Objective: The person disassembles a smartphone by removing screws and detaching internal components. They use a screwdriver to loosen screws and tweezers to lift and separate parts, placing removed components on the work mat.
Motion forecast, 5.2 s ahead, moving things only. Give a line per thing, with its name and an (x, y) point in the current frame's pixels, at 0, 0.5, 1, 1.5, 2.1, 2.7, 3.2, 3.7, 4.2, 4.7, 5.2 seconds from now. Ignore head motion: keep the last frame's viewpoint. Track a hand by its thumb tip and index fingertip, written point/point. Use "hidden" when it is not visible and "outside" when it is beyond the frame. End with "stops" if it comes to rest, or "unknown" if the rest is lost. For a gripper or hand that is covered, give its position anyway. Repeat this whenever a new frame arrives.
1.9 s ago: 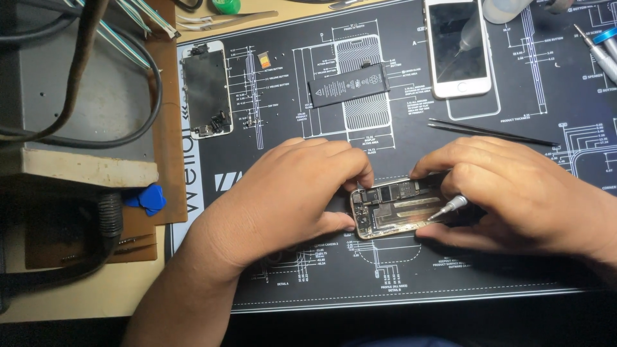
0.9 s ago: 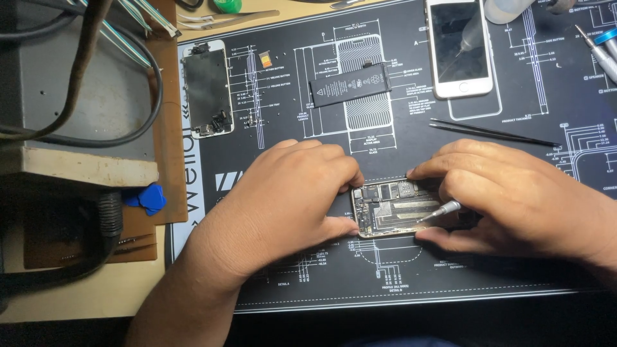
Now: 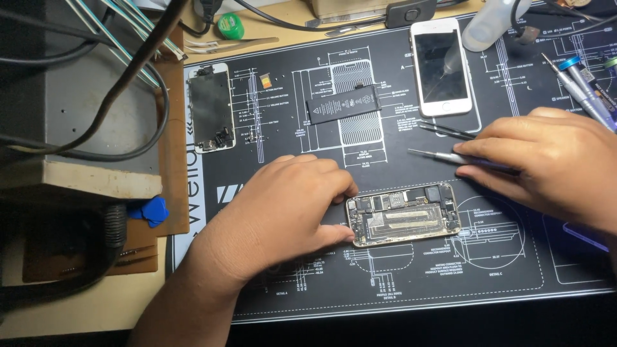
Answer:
opened smartphone chassis: (403, 214) (411, 216) (398, 216) (390, 224) (385, 220) (388, 221) (383, 225) (386, 237) stops
green-capped silver screwdriver: (612, 67) (612, 67) (518, 127) (429, 183) (388, 181) (388, 183) (387, 179) (378, 189) (373, 197) (375, 206) (370, 202)
left hand: (352, 239)/(347, 201) (357, 244)/(348, 203) (362, 271)/(349, 203) (363, 264)/(347, 201) (361, 259)/(340, 196) (358, 257)/(340, 197) (345, 244)/(331, 206) (335, 206)/(328, 206) (311, 205)/(309, 207) (364, 207)/(364, 206) (366, 213)/(359, 203)
right hand: (461, 169)/(461, 149) outside unknown

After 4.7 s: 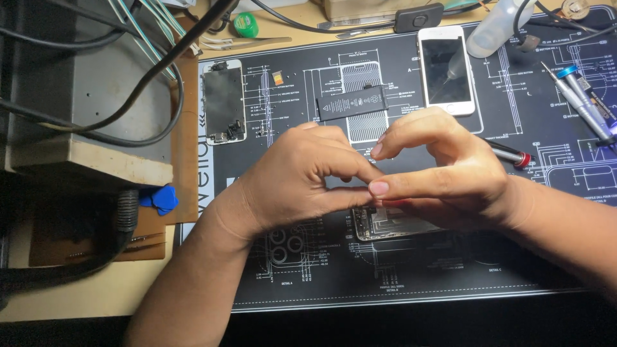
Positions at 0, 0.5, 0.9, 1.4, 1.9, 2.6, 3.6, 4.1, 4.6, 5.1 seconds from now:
green-capped silver screwdriver: (384, 200) (379, 197) (380, 186) (380, 202) (379, 187) (385, 184) (376, 131) (367, 124) (399, 98) (399, 100)
left hand: (377, 196)/(377, 194) (379, 201)/(373, 191) (368, 192)/(388, 186) (372, 197)/(370, 190) (366, 187)/(369, 177) (300, 110)/(299, 115) (298, 126)/(304, 113) (318, 128)/(318, 115) (296, 98)/(297, 95) (302, 101)/(309, 99)
right hand: (387, 206)/(377, 190) (384, 203)/(380, 187) (387, 194)/(386, 177) (394, 203)/(384, 187) (391, 186)/(390, 170) (385, 192)/(398, 157) (375, 143)/(374, 129) (367, 137)/(365, 124) (392, 108)/(399, 96) (392, 110)/(399, 97)

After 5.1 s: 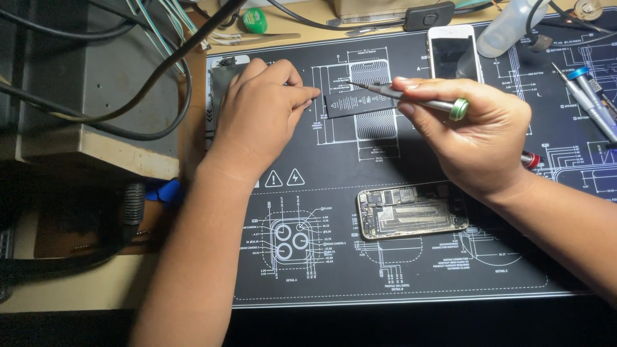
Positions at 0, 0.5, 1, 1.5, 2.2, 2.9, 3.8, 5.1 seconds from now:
green-capped silver screwdriver: (410, 96) (456, 110) (535, 125) (580, 110) stops
left hand: (309, 98)/(316, 95) (305, 79)/(321, 68) (362, 173)/(364, 170) (358, 198)/(353, 200) (363, 200)/(355, 197) (360, 199)/(358, 196) (361, 200)/(354, 200) (356, 197)/(349, 203)
right hand: (401, 107)/(409, 94) (480, 105)/(468, 85) (539, 142)/(546, 134) (461, 142)/(467, 139) (382, 197)/(374, 194) (375, 206)/(376, 204) (378, 195)/(382, 197) (390, 216)/(388, 195)

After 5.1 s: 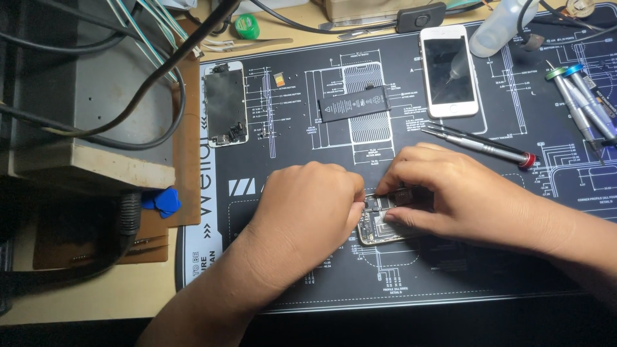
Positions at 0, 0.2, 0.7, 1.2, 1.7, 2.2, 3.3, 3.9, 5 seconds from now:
opened smartphone chassis: (407, 212) (406, 212) (404, 212) (404, 212) (404, 212) (404, 211) (406, 214) (408, 214) (393, 207)
left hand: (352, 202)/(346, 208) (350, 190)/(349, 195) (279, 105)/(276, 108) (288, 118)/(285, 120) (286, 110)/(285, 114) (293, 122)/(290, 118) (287, 114)/(292, 72) (286, 117)/(297, 72) (342, 184)/(364, 172)
right hand: (386, 220)/(384, 199) (385, 220)/(385, 200) (386, 224)/(383, 201) (387, 224)/(382, 199) (386, 226)/(383, 201) (388, 226)/(382, 201) (398, 259)/(370, 192) (397, 246)/(377, 197) (403, 195)/(382, 174)

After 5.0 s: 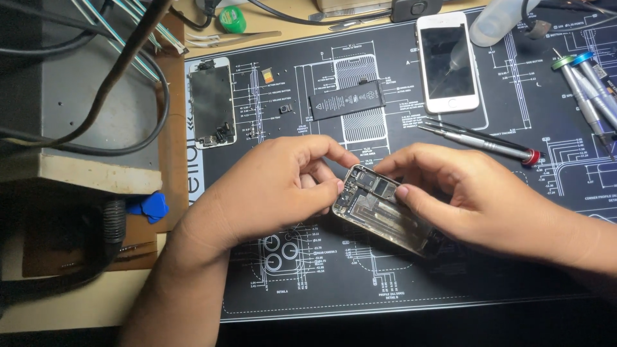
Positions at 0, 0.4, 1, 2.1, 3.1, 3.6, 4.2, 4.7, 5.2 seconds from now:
opened smartphone chassis: (388, 210) (389, 238) (396, 249) (379, 238) (389, 243) (394, 250) (413, 242) (414, 242) (406, 231)
left hand: (332, 188)/(356, 174) (335, 185)/(370, 179) (342, 188)/(366, 188) (339, 191)/(366, 187) (337, 196)/(356, 193) (346, 216)/(371, 207) (348, 215)/(365, 213) (347, 216)/(361, 214) (350, 221)/(359, 216)
right hand: (397, 198)/(375, 175) (398, 219)/(362, 179) (402, 219)/(367, 187) (393, 227)/(370, 206) (392, 218)/(355, 202) (393, 221)/(358, 208) (395, 214)/(358, 208) (395, 214)/(358, 210) (392, 214)/(370, 213)

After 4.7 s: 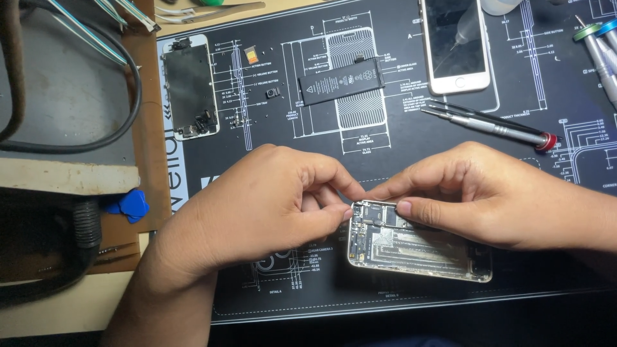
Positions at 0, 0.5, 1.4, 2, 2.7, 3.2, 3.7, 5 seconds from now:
opened smartphone chassis: (419, 242) (410, 230) (404, 216) (402, 214) (402, 213) (403, 206) (372, 177) (394, 141)
black tweezers: (491, 119) (491, 119) (491, 119) (495, 118) (497, 133) (413, 224) (456, 163) (406, 198)
left hand: (344, 215)/(360, 212) (347, 220)/(358, 213) (334, 202)/(352, 195) (326, 189)/(342, 189) (350, 251)/(355, 192) (365, 250)/(345, 198) (352, 235)/(312, 195) (345, 170)/(349, 172)
right hand: (397, 211)/(357, 205) (394, 211)/(370, 209) (570, 96)/(593, 107) (476, 125)/(486, 115) (456, 125)/(468, 115) (421, 241)/(435, 228) (454, 181)/(469, 163) (394, 207)/(405, 211)

